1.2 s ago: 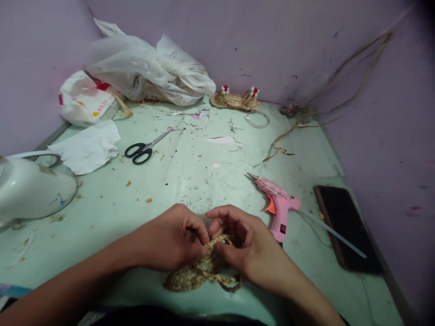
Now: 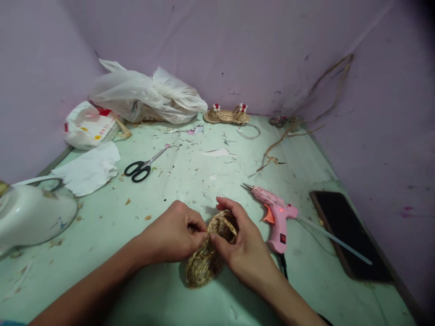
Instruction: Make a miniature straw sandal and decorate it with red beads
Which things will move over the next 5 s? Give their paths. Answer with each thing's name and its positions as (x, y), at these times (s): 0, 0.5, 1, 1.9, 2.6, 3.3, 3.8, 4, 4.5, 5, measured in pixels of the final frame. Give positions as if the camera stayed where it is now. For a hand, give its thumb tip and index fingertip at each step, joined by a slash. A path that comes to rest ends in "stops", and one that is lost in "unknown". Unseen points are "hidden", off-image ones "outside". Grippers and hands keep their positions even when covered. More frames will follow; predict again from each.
plain miniature straw sandal: (209, 249) (211, 252) (221, 225) (223, 228) (224, 220) (228, 215) (223, 218) (222, 216) stops
left hand: (201, 235)/(204, 246) (204, 238)/(202, 247) (210, 223)/(208, 229) (212, 221)/(206, 232) (211, 237)/(209, 237) (207, 217)/(206, 217) (212, 225)/(210, 233) (212, 225)/(210, 234) (212, 224)/(206, 235) (204, 226)/(204, 231)
right hand: (216, 234)/(218, 201) (214, 242)/(216, 201) (216, 226)/(228, 195) (222, 235)/(238, 195) (222, 235)/(236, 195) (223, 233)/(237, 194) (221, 236)/(232, 195) stops

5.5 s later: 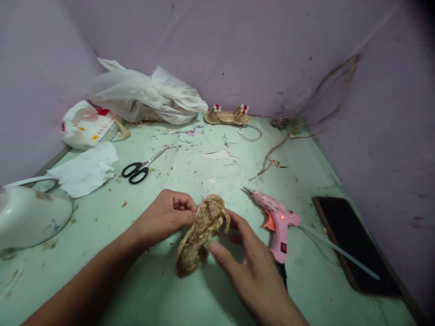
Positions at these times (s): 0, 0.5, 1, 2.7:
plain miniature straw sandal: (201, 235) (207, 248) (212, 259) (210, 238)
left hand: (196, 218)/(197, 221) (202, 237)/(207, 241) (208, 241)/(210, 246) (142, 180)/(141, 167)
right hand: (214, 241)/(223, 210) (225, 246)/(219, 211) (210, 253)/(222, 220) (224, 229)/(233, 215)

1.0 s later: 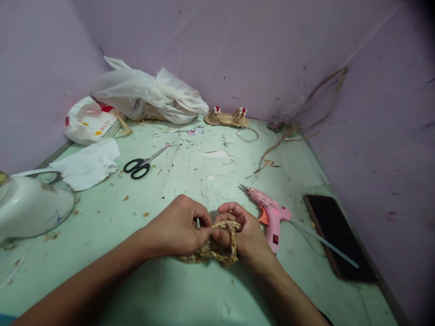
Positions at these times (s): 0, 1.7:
plain miniature straw sandal: (211, 247) (209, 229)
left hand: (207, 231)/(209, 237) (145, 175)/(144, 162)
right hand: (209, 240)/(221, 212) (222, 219)/(230, 209)

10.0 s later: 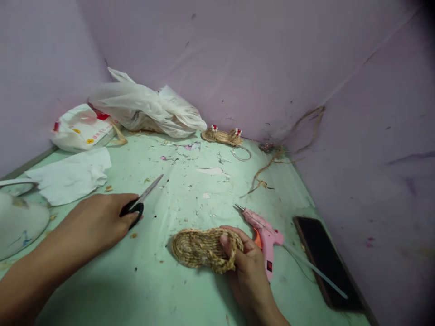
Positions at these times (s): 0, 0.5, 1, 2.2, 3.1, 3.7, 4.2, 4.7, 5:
plain miniature straw sandal: (205, 249) (212, 254) (220, 256) (221, 256) (208, 254) (209, 246) (210, 247) (213, 249) (213, 248)
black-handled scissors: (139, 201) (156, 206) stops
left hand: (132, 210)/(141, 208) (200, 237)/(207, 245) (207, 243)/(202, 253) (210, 240)/(205, 254) (170, 194)/(162, 206) (206, 239)/(186, 269) (214, 240)/(198, 268) (221, 240)/(199, 264) (219, 252)/(194, 270)

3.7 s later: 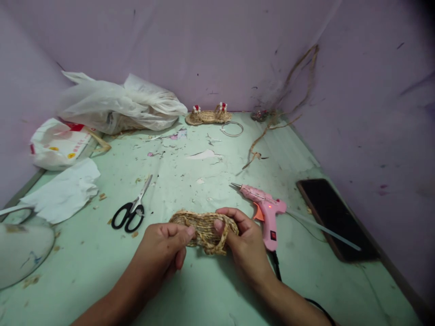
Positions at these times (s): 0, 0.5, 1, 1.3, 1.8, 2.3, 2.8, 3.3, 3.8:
left hand: (199, 225)/(183, 257) (204, 225)/(194, 253) (209, 224)/(191, 251) (211, 235)/(189, 256) (208, 232)/(189, 255) (210, 230)/(198, 256) (204, 230)/(196, 255) (195, 220)/(193, 232) (112, 215)/(118, 206)
right hand: (214, 221)/(217, 215) (213, 222)/(216, 216) (213, 224)/(215, 217) (213, 224)/(215, 216) (213, 226)/(214, 218) (213, 227)/(214, 222) (213, 228)/(213, 223) (214, 226)/(215, 220) (213, 225)/(215, 219)

